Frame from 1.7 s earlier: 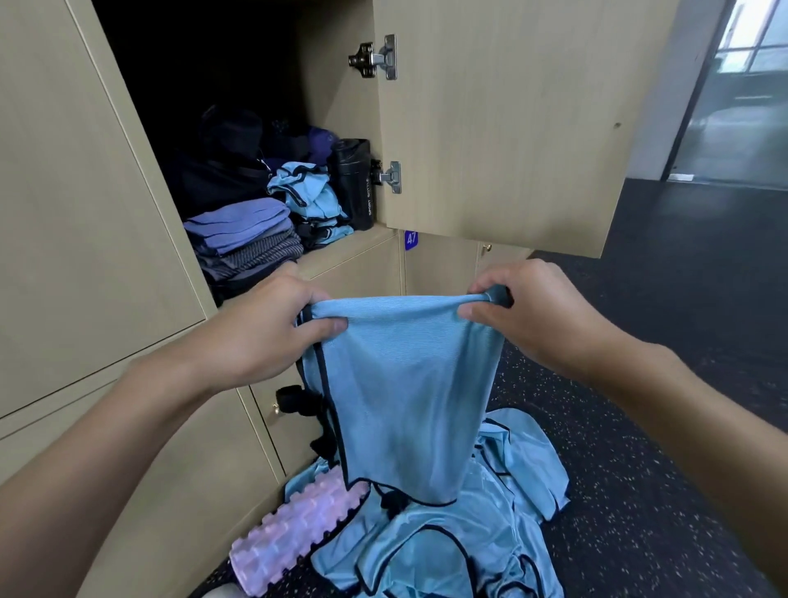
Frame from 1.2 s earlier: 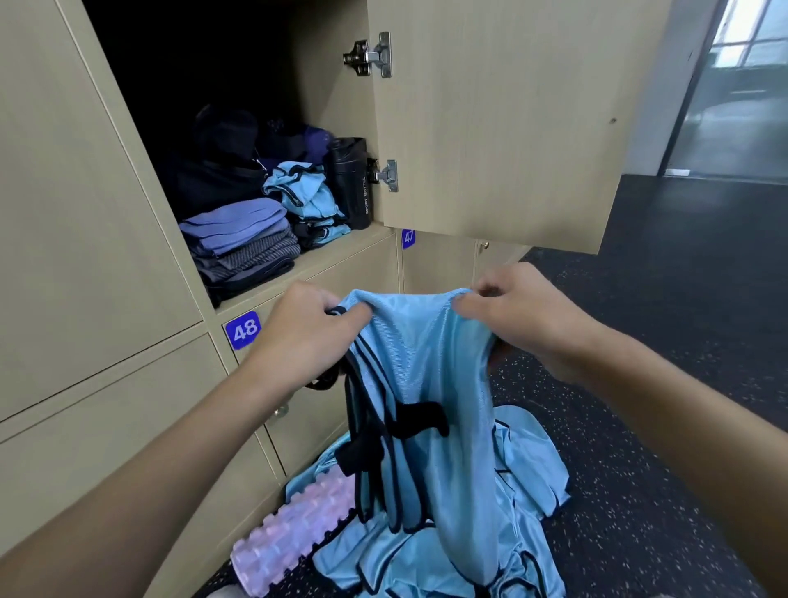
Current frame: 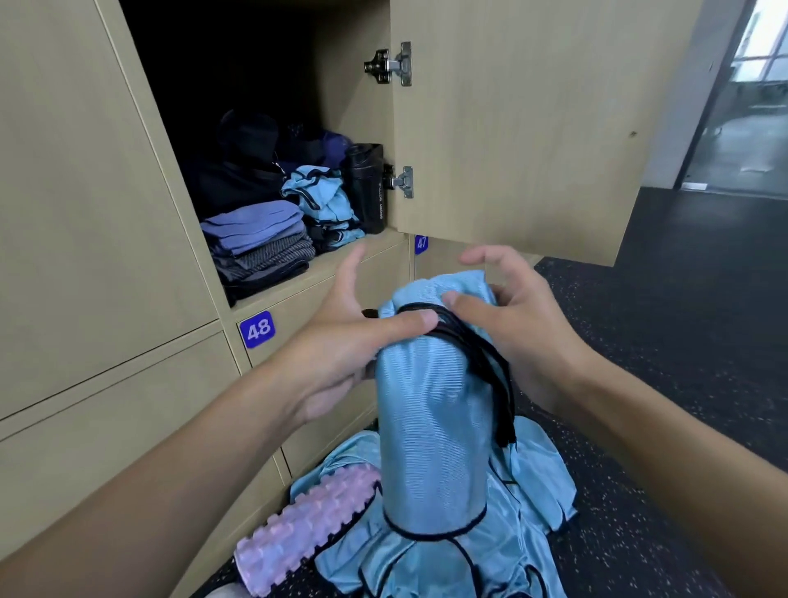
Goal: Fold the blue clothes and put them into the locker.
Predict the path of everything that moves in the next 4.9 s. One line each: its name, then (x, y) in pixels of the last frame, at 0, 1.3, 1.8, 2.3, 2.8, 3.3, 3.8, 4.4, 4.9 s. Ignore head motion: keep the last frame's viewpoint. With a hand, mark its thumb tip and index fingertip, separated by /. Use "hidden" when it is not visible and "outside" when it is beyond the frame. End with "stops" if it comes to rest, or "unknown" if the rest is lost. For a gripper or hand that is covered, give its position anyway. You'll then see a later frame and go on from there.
light blue vest with black trim: (437, 395) (412, 334) (399, 326) (378, 278) (355, 204) (301, 179) (305, 193) (306, 188) (313, 171)
left hand: (437, 326)/(382, 246) (409, 289)/(344, 233) (373, 350)/(370, 255) (366, 268)/(351, 247) (357, 198)/(342, 154) (310, 164)/(286, 137) (318, 193)/(300, 159) (318, 191)/(296, 151) (316, 176)/(293, 132)
right hand: (442, 297)/(453, 261) (416, 367)/(428, 240) (400, 320)/(385, 258) (388, 244)/(388, 211) (363, 170)/(375, 134) (309, 156)/(307, 139) (311, 182)/(301, 152) (313, 184)/(309, 145) (333, 178)/(330, 145)

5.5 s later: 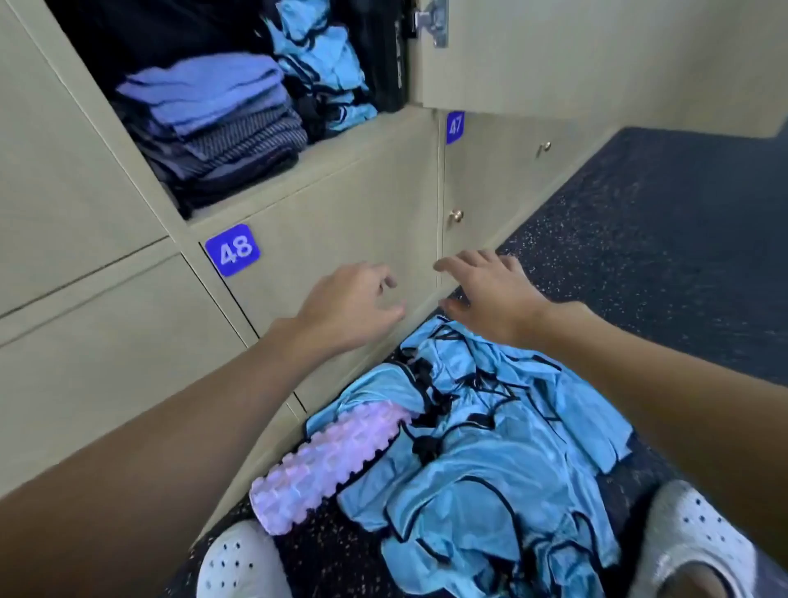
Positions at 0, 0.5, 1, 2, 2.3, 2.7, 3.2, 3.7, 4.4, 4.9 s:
light blue vest with black trim: (376, 388) (376, 388) (396, 390) (456, 312) hidden hidden (516, 510) hidden hidden hidden
left hand: (403, 301)/(393, 288) (391, 384)/(393, 362) (401, 394)/(406, 374) (464, 94)/(447, 108) (412, 75)/(351, 46) (373, 56)/(295, 15) (432, 160)/(384, 148) (431, 197)/(460, 215) (466, 293)/(457, 310) (352, 199)/(360, 184)
right hand: (437, 296)/(433, 258) (415, 390)/(418, 361) (418, 380)/(409, 371) (547, 148)/(537, 158) (410, 284)/(448, 133) (371, 307)/(457, 91) (504, 195)/(493, 208) (493, 261)/(494, 262) (476, 273)/(496, 302) (550, 263)/(573, 305)

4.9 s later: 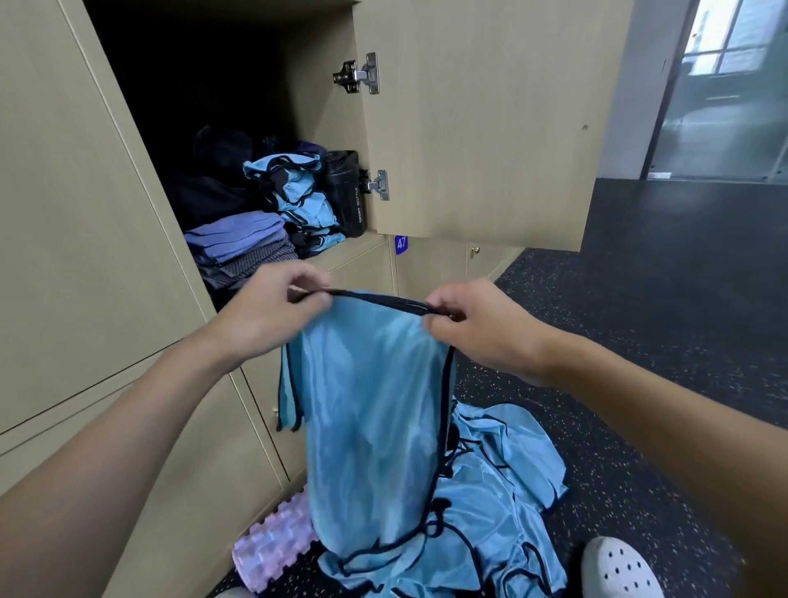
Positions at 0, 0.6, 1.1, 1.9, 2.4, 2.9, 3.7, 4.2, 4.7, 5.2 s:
light blue vest with black trim: (369, 425) (392, 425) (399, 434) (336, 417) (417, 459) (376, 446) (428, 460) (391, 427) (427, 451) (389, 437)
left hand: (332, 296)/(336, 289) (368, 246)/(375, 259) (385, 301)/(388, 300) (258, 224)/(268, 232) (377, 337)/(380, 345) (381, 343)/(388, 280) (420, 365)/(423, 292) (346, 261)/(349, 266) (428, 357)/(417, 279) (363, 250)/(373, 265)
right hand: (424, 320)/(432, 336) (391, 349)/(394, 347) (398, 313)/(405, 331) (384, 365)/(399, 374) (381, 341)/(385, 339) (400, 325)/(393, 328) (407, 326)/(410, 298) (409, 336)/(409, 309) (414, 281)/(404, 288) (397, 290)/(400, 300)

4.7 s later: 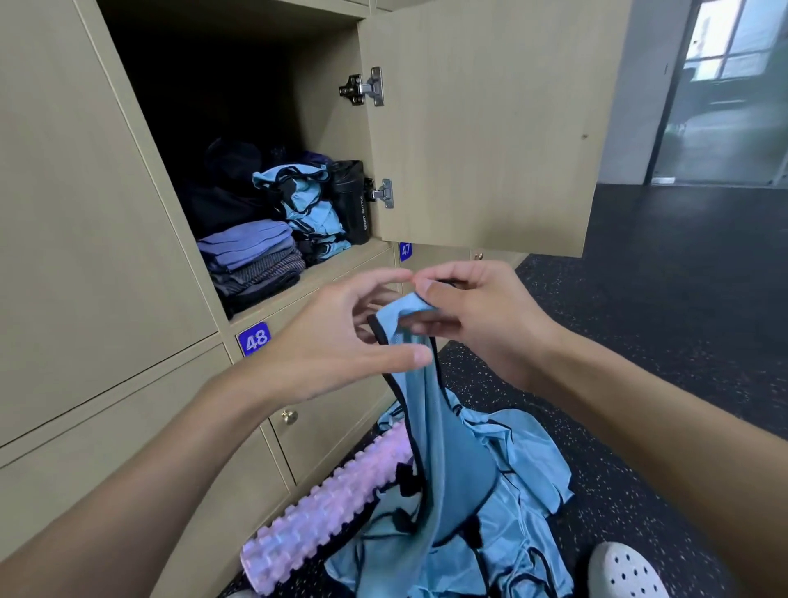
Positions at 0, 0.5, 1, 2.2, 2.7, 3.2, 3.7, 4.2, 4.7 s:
light blue vest with black trim: (431, 450) (395, 436) (370, 424) (385, 463) (388, 445) (395, 463) (405, 458) (400, 442) (406, 430)
left hand: (432, 359)/(420, 284) (369, 257)/(378, 271) (338, 228)/(316, 250) (379, 356)/(375, 315) (352, 348)/(331, 348) (420, 368)/(407, 377) (440, 342)/(440, 325) (423, 302)/(423, 299) (410, 279)/(400, 282)
right hand: (417, 287)/(408, 293) (402, 296)/(404, 305) (379, 357)/(381, 362) (392, 370)/(409, 365) (419, 348)/(415, 349) (423, 362)/(418, 350) (425, 343)/(414, 302) (447, 292)/(449, 287) (423, 281)/(435, 258)

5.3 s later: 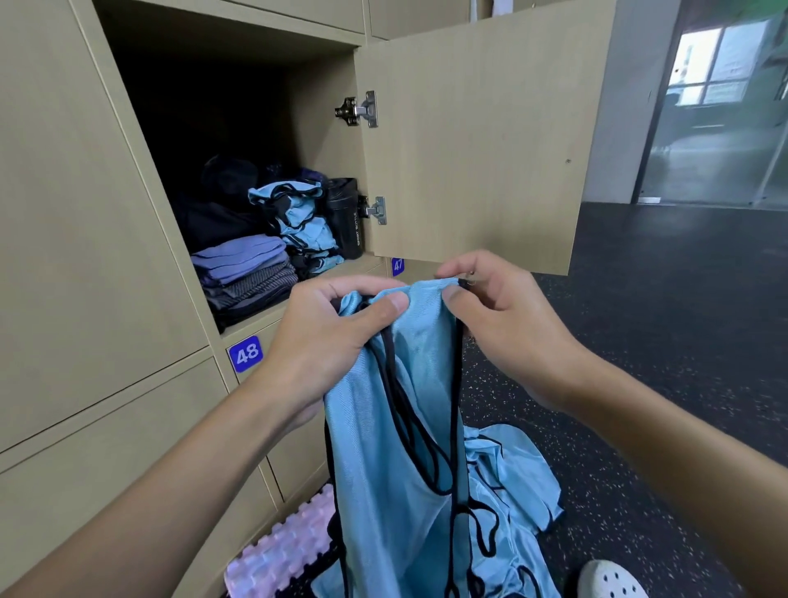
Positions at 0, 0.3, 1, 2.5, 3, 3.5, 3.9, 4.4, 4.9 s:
light blue vest with black trim: (396, 444) (389, 445) (386, 444) (391, 489) (415, 454) (416, 447) (410, 445) (419, 435) (405, 426)
left hand: (407, 298)/(411, 287) (399, 294)/(398, 295) (386, 299)/(372, 321) (359, 299)/(380, 314) (397, 287)/(421, 274) (361, 298)/(397, 315) (420, 333)/(418, 305) (381, 304)/(380, 314) (397, 303)/(358, 237)
right hand: (445, 285)/(431, 284) (451, 278)/(448, 301) (449, 283)/(453, 311) (455, 289)/(448, 310) (398, 337)/(393, 349) (433, 298)/(435, 323) (410, 306)/(400, 326) (433, 273)/(437, 301) (426, 274)/(450, 224)

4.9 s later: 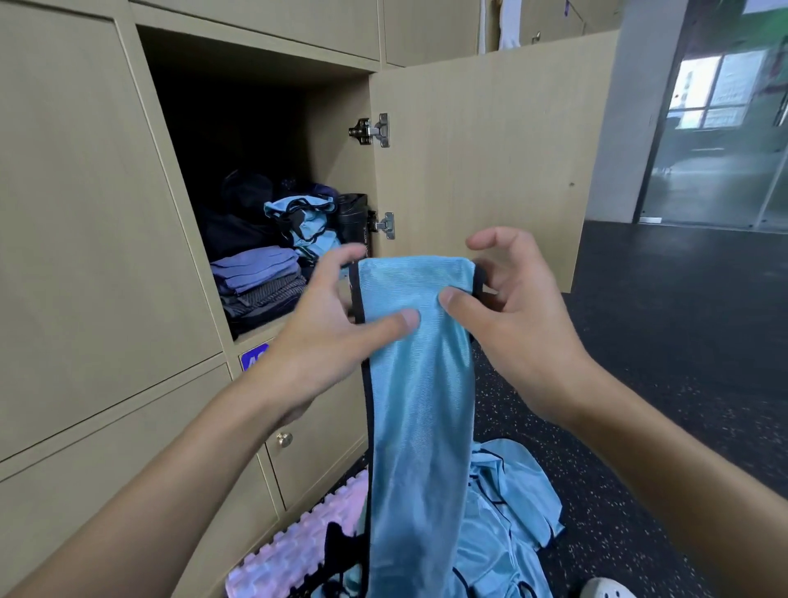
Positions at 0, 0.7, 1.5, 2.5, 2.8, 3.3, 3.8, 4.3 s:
light blue vest with black trim: (419, 432) (451, 429) (440, 447) (446, 452) (433, 435) (439, 428) (419, 433) (439, 430)
left hand: (412, 315)/(377, 253) (407, 321)/(346, 251) (431, 360)/(374, 261) (430, 378)/(399, 277) (389, 320)/(350, 266) (406, 340)/(407, 325) (395, 323)/(383, 335) (420, 337)/(389, 334)
right hand: (440, 289)/(465, 245) (440, 307)/(488, 231) (449, 319)/(489, 235) (462, 312)/(498, 254) (449, 348)/(473, 262) (473, 310)/(478, 289) (477, 314)/(471, 336) (445, 325)/(469, 278)

